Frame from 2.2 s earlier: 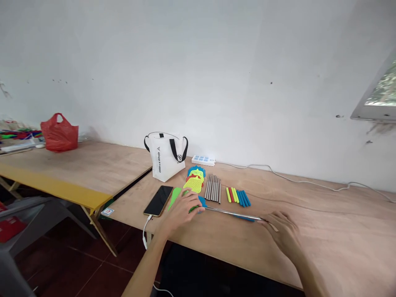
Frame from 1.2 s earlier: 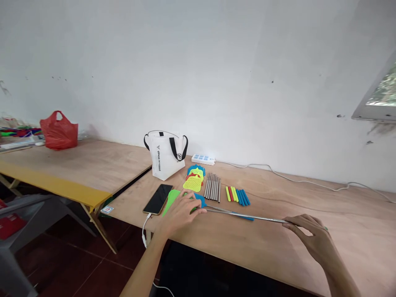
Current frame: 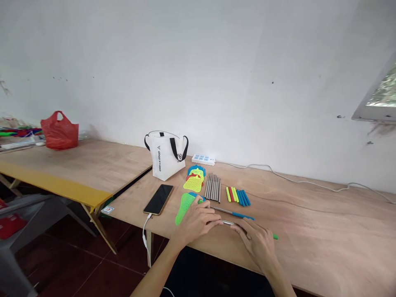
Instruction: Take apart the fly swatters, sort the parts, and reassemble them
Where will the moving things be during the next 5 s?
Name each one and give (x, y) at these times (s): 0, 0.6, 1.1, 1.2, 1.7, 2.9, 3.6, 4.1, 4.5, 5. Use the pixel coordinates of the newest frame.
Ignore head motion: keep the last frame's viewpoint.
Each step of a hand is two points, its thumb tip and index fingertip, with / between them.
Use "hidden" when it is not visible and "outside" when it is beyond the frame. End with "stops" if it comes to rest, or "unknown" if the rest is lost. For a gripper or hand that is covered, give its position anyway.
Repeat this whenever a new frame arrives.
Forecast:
green fly swatter: (224, 223) (224, 222) (223, 224) (221, 216) (225, 212) (218, 222) (216, 223) stops
blue fly swatter: (215, 209) (215, 209) (215, 209) (215, 209) (215, 209) (215, 207) (226, 205) (226, 203) (221, 209) (223, 209)
left hand: (224, 222)/(218, 224) (223, 222)/(213, 224) (220, 222)/(211, 224) (212, 215)/(204, 217) (202, 207)/(198, 213) (218, 223)/(212, 225) (216, 221)/(210, 223) (216, 207)/(218, 200) (215, 208)/(214, 211) (206, 204)/(204, 207)
right hand: (235, 225)/(235, 229) (235, 227)/(236, 230) (240, 229)/(240, 235) (256, 225)/(254, 229) (275, 224)/(275, 229) (246, 217)/(244, 215) (256, 215)/(254, 214) (263, 214)/(261, 211) (249, 221)/(246, 217) (259, 218)/(257, 218)

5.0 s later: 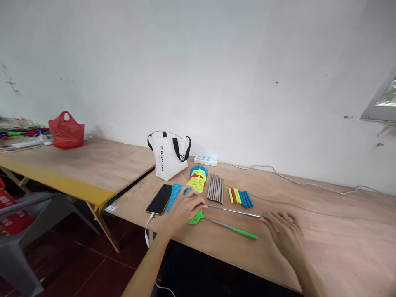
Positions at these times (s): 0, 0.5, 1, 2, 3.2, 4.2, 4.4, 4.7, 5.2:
blue fly swatter: (226, 210) (229, 213) (226, 221) (229, 213) (226, 216) (229, 208) (234, 211) (237, 214) (230, 220)
left hand: (208, 206)/(206, 208) (208, 207)/(208, 208) (224, 219)/(222, 221) (208, 207)/(206, 211) (212, 213)/(210, 214) (205, 204)/(202, 206) (208, 207)/(206, 209) (213, 210)/(212, 213) (224, 218)/(222, 220)
right hand: (262, 220)/(260, 221) (269, 225)/(266, 224) (241, 227)/(239, 228) (273, 222)/(272, 224) (262, 227)/(263, 230) (297, 220)/(297, 211) (286, 222)/(281, 208) (268, 221)/(264, 217) (246, 223)/(242, 220)

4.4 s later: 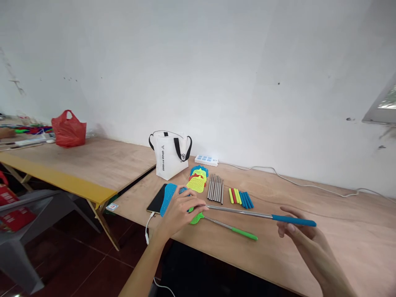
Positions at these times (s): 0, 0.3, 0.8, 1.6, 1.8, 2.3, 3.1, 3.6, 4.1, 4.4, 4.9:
blue fly swatter: (234, 211) (237, 214) (230, 220) (219, 209) (219, 205) (220, 211) (218, 214) stops
left hand: (208, 207)/(206, 208) (213, 210)/(212, 212) (224, 218)/(221, 220) (206, 207)/(208, 208) (201, 203)/(205, 204) (206, 208)/(209, 209) (195, 201)/(199, 202) stops
right hand: (286, 223)/(281, 209) (268, 221)/(264, 218) (245, 223)/(242, 220) (255, 214)/(256, 214) (253, 216)/(254, 215) (249, 220)/(250, 223) (254, 221)/(252, 225) (248, 224)/(248, 226) (248, 224)/(248, 226) (248, 223)/(248, 226) (237, 233)/(233, 225)

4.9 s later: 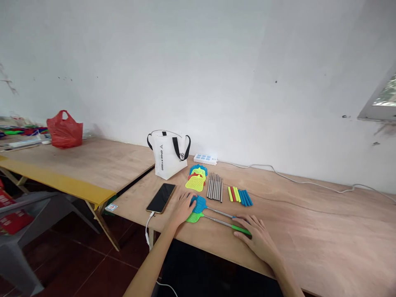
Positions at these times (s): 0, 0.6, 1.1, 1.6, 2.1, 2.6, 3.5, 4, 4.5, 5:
green fly swatter: (215, 220) (227, 211) (286, 212) (289, 215) (293, 215) (293, 214) (299, 215) stops
blue fly swatter: (217, 212) (231, 206) (291, 210) (292, 213) (295, 213) (289, 214) (296, 214) stops
yellow and red handle grips: (231, 194) (231, 194) (231, 194) (231, 194) (231, 194) (231, 194) (231, 194) (231, 194) (231, 194) (232, 203)
left hand: (195, 200)/(198, 198) (186, 189)/(188, 190) (190, 194)/(191, 194) (191, 195)/(192, 196) (191, 195)/(192, 197) (192, 196)/(193, 198) (192, 197)/(193, 199) (198, 202)/(199, 198) (205, 184)/(191, 175) (202, 186)/(191, 176)
right hand: (236, 230)/(233, 222) (250, 221)/(244, 219) (301, 225)/(298, 224) (302, 231)/(296, 226) (309, 231)/(304, 222) (302, 229)/(298, 224) (305, 228)/(304, 221) (257, 226)/(254, 216) (237, 209)/(234, 201) (230, 218)/(229, 208)

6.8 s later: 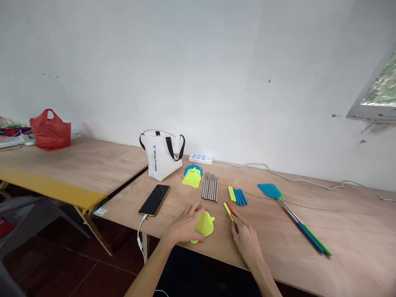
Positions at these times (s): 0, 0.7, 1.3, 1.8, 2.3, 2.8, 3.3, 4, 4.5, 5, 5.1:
yellow and red swatter heads: (202, 225) (203, 228) (202, 226) (202, 218) (211, 217) (210, 222) (210, 218) (203, 217) (193, 213) (188, 212) (188, 212)
yellow and red handle grips: (229, 211) (228, 210) (233, 214) (249, 214) stops
left hand: (201, 243)/(209, 213) (206, 245)/(203, 218) (206, 240)/(204, 218) (205, 230)/(207, 212) (219, 227)/(216, 208) (215, 235)/(215, 214) (215, 231)/(215, 212) (204, 229)/(209, 210) (193, 224)/(201, 206) (212, 212)/(213, 201) (220, 211)/(219, 198)
right hand: (236, 223)/(228, 212) (238, 225)/(229, 213) (242, 224)/(232, 213) (256, 221)/(252, 216) (254, 219)/(253, 218) (253, 219)/(253, 219) (254, 219)/(252, 217) stops

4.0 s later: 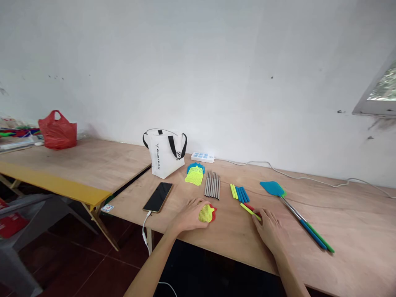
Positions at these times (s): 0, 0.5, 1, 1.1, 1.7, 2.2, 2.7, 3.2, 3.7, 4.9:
yellow and red swatter heads: (205, 214) (196, 210) (190, 209) stops
pair of metal rods: hidden (218, 185) (218, 185) (218, 185) (218, 185) (218, 185) (219, 184) (220, 186) (224, 202) (233, 224)
left hand: (207, 226)/(211, 207) (195, 221)/(203, 203) (213, 209)/(215, 198) (221, 208)/(221, 195) (223, 199)/(220, 189) (224, 199)/(218, 187) (225, 196)/(218, 185) (231, 202)/(223, 190) (240, 225)/(230, 216) (238, 230)/(239, 228)

